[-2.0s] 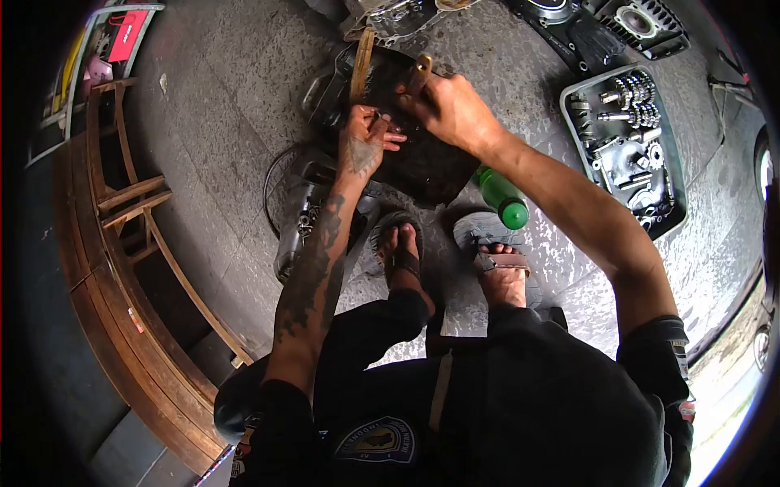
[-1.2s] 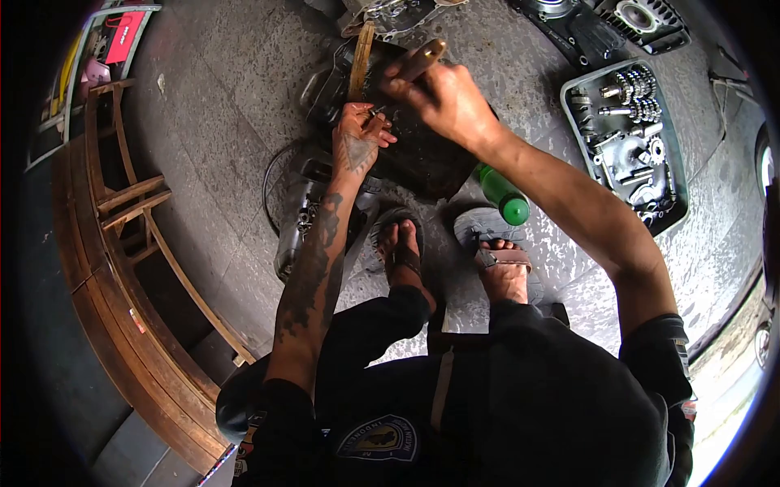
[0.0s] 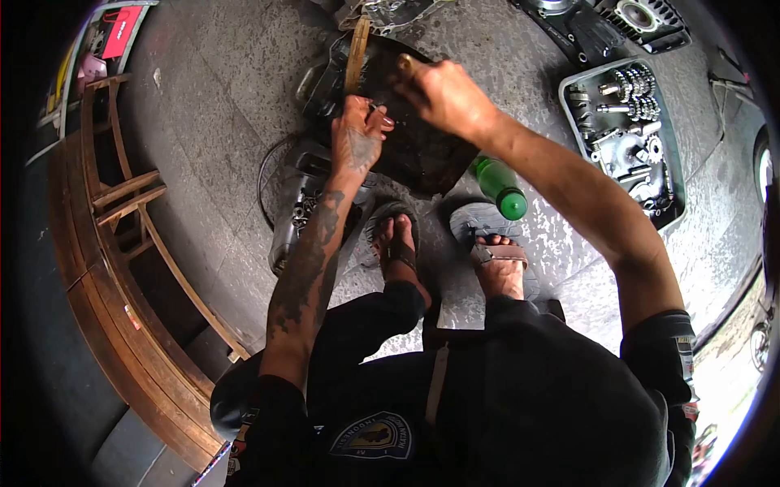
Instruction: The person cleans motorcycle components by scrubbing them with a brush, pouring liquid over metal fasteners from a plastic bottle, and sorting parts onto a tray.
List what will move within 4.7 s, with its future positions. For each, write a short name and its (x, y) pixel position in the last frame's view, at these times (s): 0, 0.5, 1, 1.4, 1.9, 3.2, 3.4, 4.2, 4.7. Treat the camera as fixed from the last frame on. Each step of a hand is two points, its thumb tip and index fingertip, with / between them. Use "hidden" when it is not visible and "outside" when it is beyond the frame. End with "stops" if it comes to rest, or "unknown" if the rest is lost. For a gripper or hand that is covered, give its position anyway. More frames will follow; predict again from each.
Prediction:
wooden-handled paintbrush: (403, 77) (396, 70) (402, 67) (403, 67) (413, 93) (422, 78) (429, 60) (411, 99) (409, 73)
small metal engine part: (377, 111) (372, 107) (382, 106) (374, 104) (372, 102) (367, 93) (369, 101) (353, 90) (370, 104)
left hand: (388, 105)/(377, 102) (383, 107)/(371, 104) (386, 113)/(377, 108) (380, 107)/(371, 103) (375, 107)/(365, 106) (357, 91)/(372, 108) (361, 92)/(376, 103) (344, 87)/(360, 90) (375, 108)/(369, 96)
right hand: (413, 87)/(401, 67) (395, 90)/(391, 78) (402, 82)/(397, 65) (404, 84)/(398, 70) (414, 114)/(405, 93) (416, 89)/(410, 76) (411, 74)/(404, 63) (425, 111)/(414, 94) (404, 91)/(402, 78)

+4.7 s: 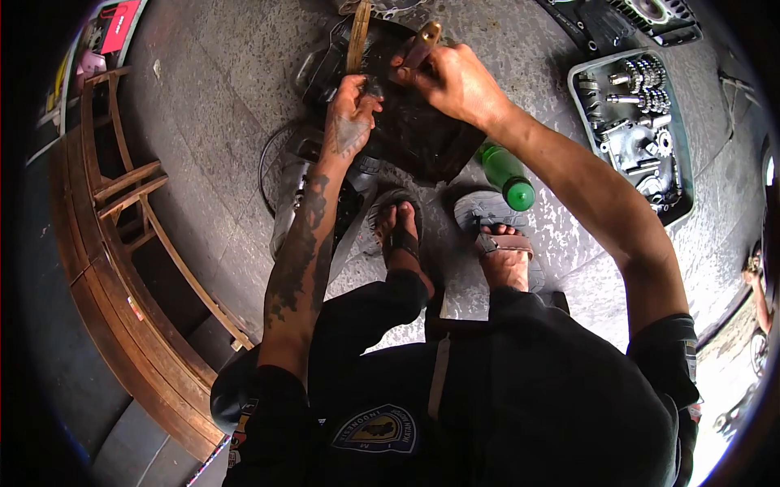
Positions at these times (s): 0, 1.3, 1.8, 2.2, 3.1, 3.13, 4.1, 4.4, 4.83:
wooden-handled paintbrush: (412, 56) (441, 163) stops
small metal engine part: (372, 89) (365, 66) (363, 57) (378, 70) (417, 88) (418, 87) (407, 89) (413, 90) (418, 86)
green plastic bottle: (507, 175) (507, 175) (507, 175) (528, 166) (511, 143) (511, 143) (498, 158) (505, 156) (504, 160)
left hand: (377, 93)/(371, 80) (371, 69)/(364, 60) (359, 61)/(371, 52) (377, 67)/(394, 82) (410, 92)/(428, 90) (410, 92)/(429, 91) (394, 77)/(410, 109) (427, 96)/(425, 100) (412, 82)/(419, 105)
right hand: (407, 74)/(405, 61) (429, 57)/(418, 45) (513, 208)/(520, 151) (520, 204)/(539, 153) (528, 178)/(525, 117) (527, 178)/(525, 117) (514, 195)/(515, 132) (520, 190)/(522, 129) (522, 195)/(527, 136)

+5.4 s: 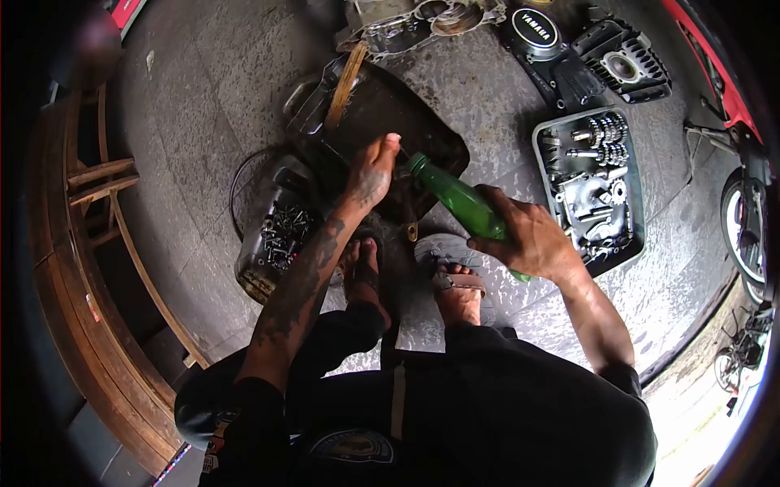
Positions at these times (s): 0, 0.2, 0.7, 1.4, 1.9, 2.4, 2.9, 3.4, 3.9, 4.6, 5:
small metal engine part: (395, 141) (388, 147) (409, 140) (433, 129) (585, 191) hidden hidden hidden hidden hidden hidden
green plastic bottle: (468, 209) (465, 213) (464, 211) (500, 252) (577, 308) (576, 290) (523, 207) (508, 216) stops
left hand: (396, 132)/(396, 151) (373, 121)/(387, 158) (414, 141)/(414, 141) (438, 135)/(429, 126) (575, 210)/(582, 205) (584, 225)/(584, 211) (222, 216)/(225, 198) (266, 271)/(254, 261) (277, 258)/(261, 248) (267, 267)/(266, 270) (258, 264)/(261, 273)
right hand: (480, 241)/(488, 189) (478, 246)/(485, 194) (479, 257)/(490, 204) (491, 292)/(516, 237) (548, 322)/(582, 292) (546, 308)/(585, 267) (497, 220)/(533, 193) (507, 240)/(532, 207) (515, 258)/(500, 253) (289, 239)/(281, 231) (286, 229)/(278, 215)

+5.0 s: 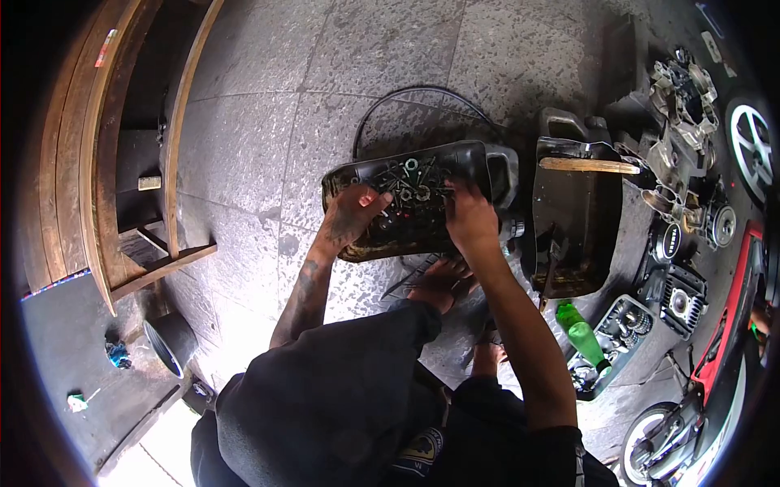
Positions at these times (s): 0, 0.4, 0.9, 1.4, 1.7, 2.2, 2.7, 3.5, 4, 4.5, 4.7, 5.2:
handful of metal bolts: (412, 190) (399, 193) (415, 192) (398, 184) (396, 188) (401, 196) (382, 197) hidden hidden (373, 210) (389, 210) (400, 207)
left hand: (387, 198)/(374, 205) (361, 176)/(378, 182) (389, 189)/(399, 201) (461, 194)/(472, 175) (439, 223)/(443, 210) (357, 183)/(361, 168) (376, 207)/(365, 181) (468, 204)/(462, 184) (453, 204)/(449, 191) (371, 193)/(384, 188) (373, 183)/(384, 185) (386, 180)/(397, 181)
right hand: (453, 201)/(455, 181) (437, 190)/(445, 174) (423, 210)/(431, 196) (496, 212)/(499, 201) (481, 211)/(490, 195) (452, 188)/(441, 162) (400, 192)/(397, 161) (389, 215)/(390, 193) (380, 215)/(380, 202) (366, 234)/(366, 220) (420, 204)/(416, 190) (449, 203)/(442, 195)

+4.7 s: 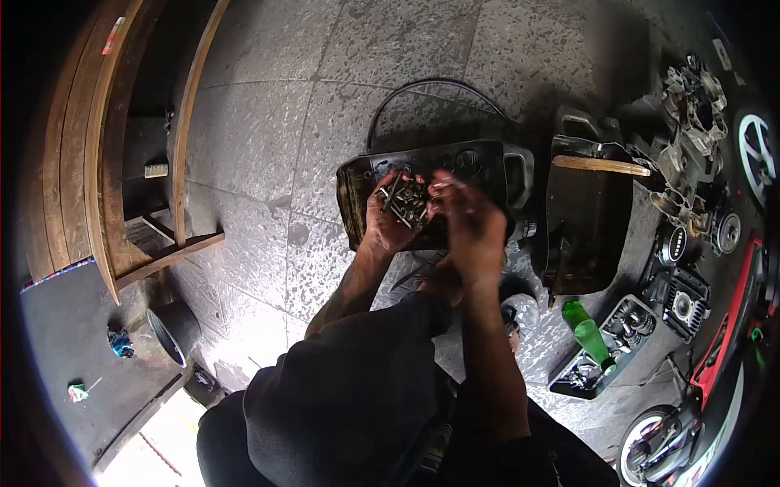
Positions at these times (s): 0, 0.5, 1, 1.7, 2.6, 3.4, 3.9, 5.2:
green plastic bottle: (587, 334) (587, 334) (587, 334) (587, 334) (587, 334) (587, 334) (587, 334) (660, 331)
handful of metal bolts: (405, 201) (416, 199) (424, 202) (431, 203) (438, 201) (488, 197) (570, 211) (601, 216)
left hand: (389, 174)/(401, 176) (403, 171)/(414, 172) (411, 174)/(429, 176) (417, 176)/(442, 170) (428, 169)/(436, 173) (487, 159)/(496, 167) (579, 175)/(589, 183) (602, 188)/(616, 197)
right hand: (438, 196)/(435, 182) (466, 196)/(458, 188) (472, 198)/(465, 196) (475, 201)/(477, 187) (522, 200)/(520, 184) (607, 392)/(606, 385) (568, 324)/(592, 328) (650, 363)/(684, 342)

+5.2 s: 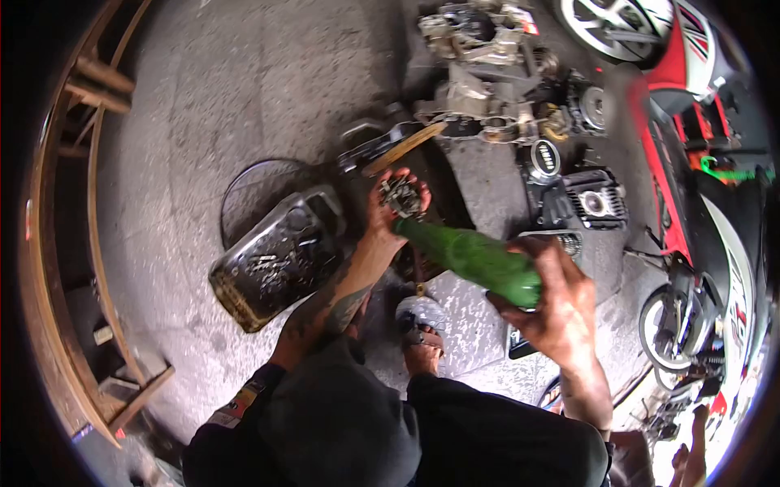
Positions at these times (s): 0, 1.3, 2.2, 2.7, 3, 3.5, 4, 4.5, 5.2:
green plastic bottle: (475, 259) (560, 272) (557, 256) (537, 256) (541, 249) (525, 254) (520, 251) (529, 239) (537, 238)
handful of metal bolts: (401, 196) (419, 224) (418, 227) (412, 224) (412, 224) (412, 222) (413, 222) (416, 227) (410, 222)
left hand: (386, 174)/(404, 171) (410, 197)/(425, 199) (407, 199)/(420, 203) (402, 197)/(415, 201) (403, 197)/(416, 201) (403, 197)/(417, 202) (404, 197)/(419, 202) (407, 199)/(421, 204) (398, 196)/(413, 200)
right hand: (505, 293)/(523, 249) (544, 291)/(573, 260) (544, 266)/(574, 235) (520, 268)/(545, 236) (530, 259)/(555, 233) (497, 269)/(525, 237) (504, 264)/(530, 235) (509, 251)/(537, 224) (530, 245)/(557, 221)

